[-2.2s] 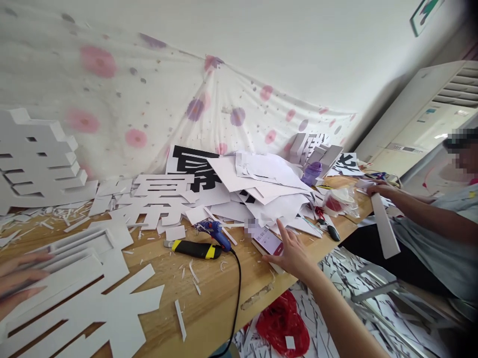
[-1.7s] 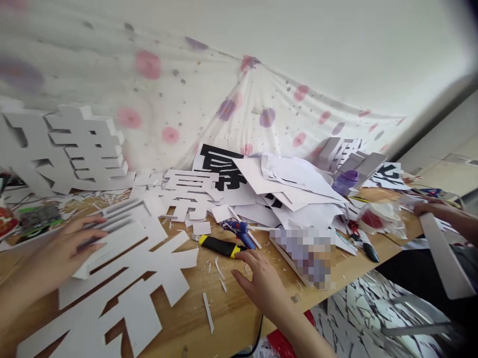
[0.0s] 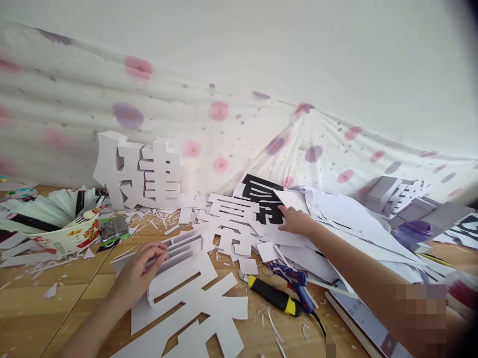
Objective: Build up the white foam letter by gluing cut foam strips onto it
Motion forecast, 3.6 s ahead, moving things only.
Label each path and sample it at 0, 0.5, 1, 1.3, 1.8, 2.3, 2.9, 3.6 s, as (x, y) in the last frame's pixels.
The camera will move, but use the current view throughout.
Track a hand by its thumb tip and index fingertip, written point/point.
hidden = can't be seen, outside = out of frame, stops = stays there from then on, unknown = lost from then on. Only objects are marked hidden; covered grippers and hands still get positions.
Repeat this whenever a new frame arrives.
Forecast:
stack of white foam sheets: (336, 219) (329, 215) (322, 219) (320, 217) (332, 204) (324, 192) (308, 188) (301, 197)
right hand: (281, 228)/(279, 209) (321, 199)/(306, 188) (323, 245)/(314, 219) (356, 254)/(342, 229) (365, 231)/(340, 217) (329, 217)/(311, 213) (328, 237)/(322, 230) (326, 249)/(310, 234)

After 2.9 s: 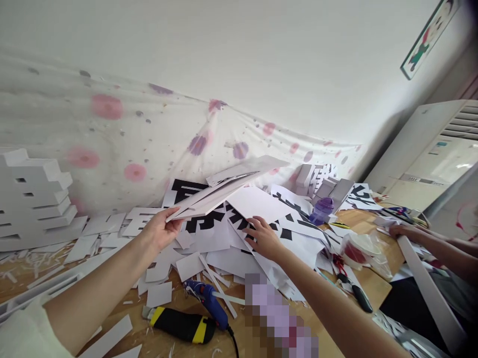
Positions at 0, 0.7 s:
left hand: (178, 209)/(175, 206) (175, 218)/(175, 218)
right hand: (248, 235)/(244, 229) (239, 251)/(226, 238)

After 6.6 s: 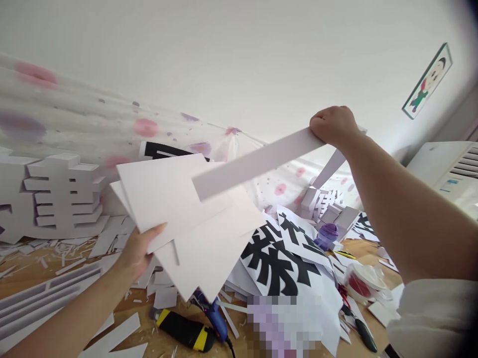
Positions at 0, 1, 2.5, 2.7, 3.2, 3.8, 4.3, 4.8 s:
long white foam strip: (288, 149) (201, 180) (139, 237) (133, 254) (117, 277) (125, 267) (143, 269) (138, 266)
blue hot glue gun: (213, 313) (213, 313) (213, 313) (213, 313) (213, 313) (213, 308) (232, 308) (234, 321)
stack of white foam sheets: (190, 219) (248, 230) (258, 239) stops
paper template with black character: (168, 152) hidden (157, 230) stops
left hand: (169, 224)/(164, 211) (238, 221)/(231, 220) (8, 329)/(24, 319) outside outside outside (41, 345)/outside (46, 340)/(36, 354)
right hand: (318, 113)/(314, 136) (208, 168)/(210, 176) (169, 222)/(161, 216) (181, 228)/(175, 225) (170, 249)/(169, 235) (218, 342)/(226, 335) (225, 323)/(227, 316) (226, 355)/(237, 349)

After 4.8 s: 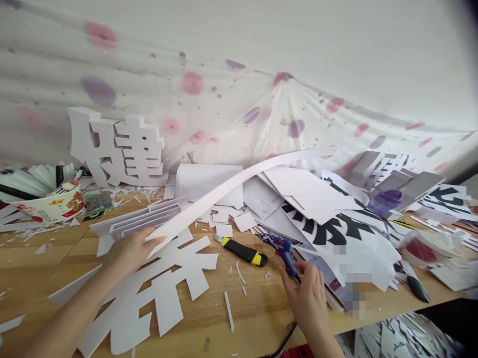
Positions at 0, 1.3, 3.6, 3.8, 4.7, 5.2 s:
long white foam strip: (205, 202) (193, 235) (204, 212) (199, 212) (190, 214) (188, 212)
yellow and black utility knife: (243, 252) (243, 252) (243, 252) (236, 248) (251, 216) (235, 202)
left hand: (163, 234)/(157, 242) (83, 301)/(92, 297) (229, 207)/(226, 198) (221, 213)/(222, 195) (219, 208)/(215, 199) (219, 208)/(217, 197)
right hand: (282, 266)/(290, 265) (201, 228)/(204, 227) unknown

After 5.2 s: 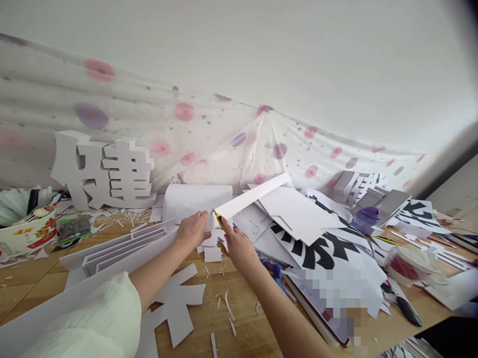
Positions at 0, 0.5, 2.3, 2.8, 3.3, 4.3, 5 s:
white foam letter with raised strips: (131, 264) (131, 264) (131, 264) (131, 264) (131, 264) (131, 264) (110, 318)
long white foam strip: (176, 237) (178, 234) (123, 255) (128, 249) (124, 238) (172, 263) (211, 249)
yellow and black utility knife: (225, 225) (228, 231) (229, 283) stops
left hand: (208, 232)/(207, 219) (210, 230)/(208, 220) (235, 226)/(236, 206) (246, 221)/(246, 204) (245, 222)/(251, 195) (261, 326)/(276, 321) (91, 276)/(87, 254)
right hand: (227, 236)/(222, 218) (233, 245)/(228, 226) unknown

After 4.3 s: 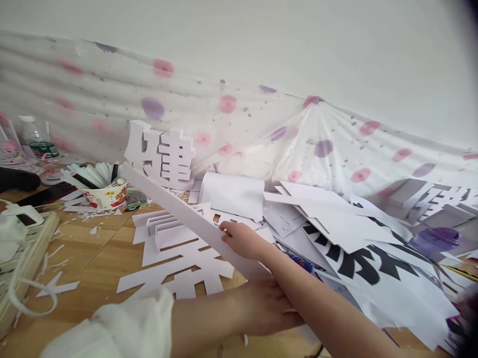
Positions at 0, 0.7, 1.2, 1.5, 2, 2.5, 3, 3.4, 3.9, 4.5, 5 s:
white foam letter with raised strips: (178, 257) (166, 265) (158, 283) (174, 270) (176, 270) (176, 270) (176, 270) (176, 270) (172, 268) stops
long white foam strip: (213, 236) (250, 230) (239, 224) (222, 221) (229, 268) (237, 288) (231, 291) (225, 288) (209, 279) (225, 277) (220, 276)
left hand: (292, 306)/(307, 306) (152, 232)/(148, 216) (152, 241)/(156, 224) (169, 232)/(170, 217) (126, 195)/(126, 194) (157, 217)/(152, 217) (159, 230)/(153, 233) (157, 232)/(152, 234) (151, 216)/(153, 217) (169, 216)/(171, 213) (167, 221)/(172, 228)
right hand: (226, 236)/(219, 234) (257, 232)/(254, 228) (249, 227)/(243, 221) (247, 239)/(239, 234) (253, 281)/(244, 277) (295, 325)/(283, 317) (270, 316)/(268, 318) (229, 289)/(222, 282) (214, 294)/(197, 262) (257, 308)/(235, 272) (247, 300)/(223, 268)

